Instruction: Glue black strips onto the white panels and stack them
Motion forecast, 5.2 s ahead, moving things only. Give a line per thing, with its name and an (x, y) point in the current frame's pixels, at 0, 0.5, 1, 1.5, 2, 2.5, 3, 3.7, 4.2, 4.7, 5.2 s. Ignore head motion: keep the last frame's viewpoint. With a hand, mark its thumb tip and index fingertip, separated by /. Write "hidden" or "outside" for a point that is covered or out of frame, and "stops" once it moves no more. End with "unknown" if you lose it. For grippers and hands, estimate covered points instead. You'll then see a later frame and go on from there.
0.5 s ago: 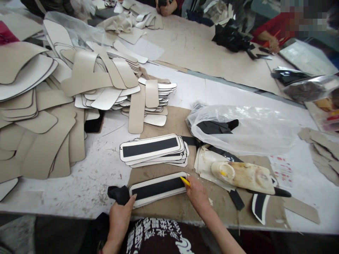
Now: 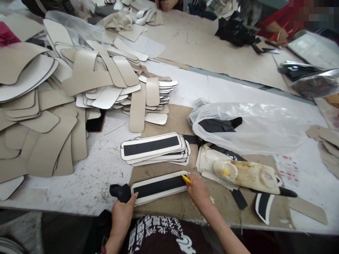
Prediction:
yellow glue brush: (187, 180) (187, 179) (193, 178) (199, 187) (208, 204) (213, 205) (205, 176) (204, 176) (162, 197) (184, 197) (199, 205)
bunch of black strips: (121, 193) (121, 192) (122, 192) (123, 191) (118, 192) (104, 195) (107, 176) (99, 159) (118, 185) (120, 186) (120, 188)
black strip: (159, 186) (159, 186) (161, 185) (164, 186) (167, 190) (159, 191) (157, 174) (154, 145) stops
white panel: (159, 186) (159, 186) (159, 186) (162, 189) (165, 193) (157, 194) (157, 175) (154, 145) stops
left hand: (138, 193)/(134, 199) (138, 193)/(134, 198) (137, 193)/(134, 200) (136, 194)/(134, 197) (132, 195)/(130, 194) (122, 198)/(121, 201) (124, 177)/(124, 181) (120, 164)/(116, 164) (130, 192)/(131, 189) (132, 194)/(131, 194) (134, 196)/(131, 197)
right hand: (188, 181)/(187, 181) (187, 179)/(187, 180) (191, 177)/(191, 181) (193, 184)/(193, 187) (198, 199)/(198, 193) (198, 195)/(196, 201) (193, 169)/(194, 175) (205, 164)/(193, 165) (160, 191)/(157, 193) (179, 193)/(179, 191) (192, 199)/(190, 193)

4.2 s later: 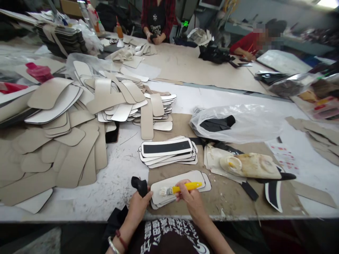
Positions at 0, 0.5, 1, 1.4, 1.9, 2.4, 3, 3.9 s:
yellow glue brush: (183, 188) (201, 187) (215, 191) (203, 194) (180, 199) (191, 197) (219, 192) (163, 199)
bunch of black strips: (140, 186) (142, 187) (143, 188) (143, 189) (143, 190) (143, 190) (143, 189) (142, 207)
left hand: (152, 191)/(151, 190) (154, 192)/(152, 194) (156, 194)/(153, 196) (156, 195)/(153, 196) (157, 196)/(154, 197) (155, 196)/(153, 196) (157, 195)/(154, 196) (161, 215)/(162, 222)
right hand: (181, 182)/(177, 187) (196, 184)/(195, 184) (208, 186)/(206, 182) (198, 192)/(194, 186) (178, 197)/(175, 198) (186, 194)/(183, 193) (214, 189)/(211, 184) (152, 207)/(157, 211)

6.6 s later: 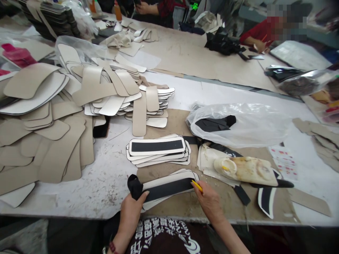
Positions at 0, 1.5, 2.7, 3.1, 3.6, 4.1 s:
yellow glue brush: (198, 186) (195, 178) (196, 178) (196, 177) (196, 177) (200, 177)
left hand: (147, 191)/(142, 195) (146, 190)/(143, 193) (146, 189)/(139, 191) (145, 189)/(138, 190) (145, 190)/(139, 189) (145, 190)/(138, 187)
right hand: (195, 185)/(195, 186) (191, 179)/(193, 183) (191, 178)/(194, 182) (192, 178)/(193, 182) (192, 179)/(193, 182) (198, 179)/(198, 182)

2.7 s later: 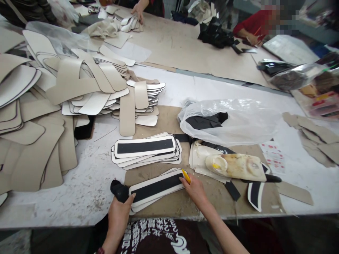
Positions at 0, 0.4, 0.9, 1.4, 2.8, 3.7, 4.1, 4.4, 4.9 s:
yellow glue brush: (186, 177) (186, 176) (187, 176) (190, 176) (207, 204) (194, 203) (186, 216) (185, 209) (187, 205)
bunch of black strips: (120, 191) (120, 190) (120, 190) (122, 189) (111, 198) (99, 201) (89, 202) (91, 204) (111, 206)
black strip: (157, 188) (157, 187) (157, 188) (158, 188) (159, 198) (151, 197) (146, 203) (144, 198) (142, 192)
white panel: (157, 188) (157, 188) (157, 188) (157, 188) (159, 197) (152, 196) (146, 202) (145, 197) (142, 191)
left hand: (134, 193)/(127, 194) (133, 193)/(126, 194) (133, 193)/(127, 193) (133, 194)/(127, 190) (126, 199)/(126, 203) (117, 199)/(122, 195) (107, 196)/(115, 201) (114, 197)/(114, 205) (126, 194)/(126, 197)
right hand: (182, 177)/(184, 182) (182, 177)/(184, 181) (182, 179)/(183, 182) (188, 179)/(188, 181) (192, 199)/(195, 202) (180, 201)/(186, 207) (172, 213)/(179, 216) (171, 205)/(178, 215) (173, 197)/(175, 207)

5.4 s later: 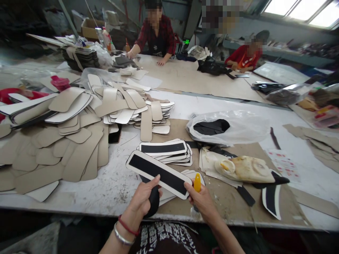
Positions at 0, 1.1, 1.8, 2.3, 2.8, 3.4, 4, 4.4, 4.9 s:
yellow glue brush: (197, 186) (179, 196) (182, 186) (167, 158) (176, 152) (187, 178) (185, 176) (184, 180) (193, 189)
bunch of black strips: (153, 200) (150, 197) (141, 182) (141, 176) (144, 173) (161, 176) stops
black strip: (158, 174) (157, 175) (155, 177) (158, 177) (163, 173) (166, 192) (166, 192) (167, 192) (167, 195)
white panel: (158, 174) (157, 175) (155, 177) (159, 177) (163, 173) (167, 193) (167, 194) (167, 194) (168, 198)
left hand: (160, 176)/(157, 178) (155, 176)/(154, 174) (151, 173)/(151, 175) (156, 178)/(153, 180) (157, 177)/(155, 180) (164, 188)/(163, 189) stops
right hand: (185, 182)/(189, 189) (171, 199)/(173, 202) (172, 186)/(174, 194) (167, 154)/(162, 145) (172, 151)/(171, 148) (185, 180)/(184, 176) (185, 179)/(184, 178) (187, 183)/(184, 180) (187, 188)/(184, 185)

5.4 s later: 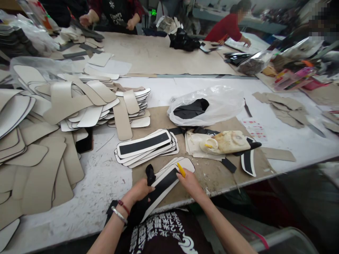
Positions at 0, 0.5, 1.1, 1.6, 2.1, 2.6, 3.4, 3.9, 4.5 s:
yellow glue brush: (182, 171) (182, 173) (181, 184) (184, 186) (181, 175) (181, 174) (193, 171) (192, 169) (205, 162)
bunch of black strips: (150, 175) (151, 174) (151, 174) (151, 174) (153, 174) (152, 175) (150, 175) (145, 179) (109, 186)
black strip: (160, 188) (160, 187) (159, 191) (159, 193) (163, 188) (164, 186) (163, 185) (162, 190) (163, 172)
white panel: (161, 190) (161, 189) (160, 194) (160, 196) (163, 190) (165, 188) (164, 187) (163, 191) (163, 172)
right hand: (178, 173)/(177, 174) (180, 174)/(179, 176) (185, 188)/(181, 187) (180, 190)/(181, 192) (181, 179)/(181, 178) (180, 178)/(181, 177) (190, 171)/(188, 175) (179, 169)/(185, 175) (192, 157)/(195, 158)

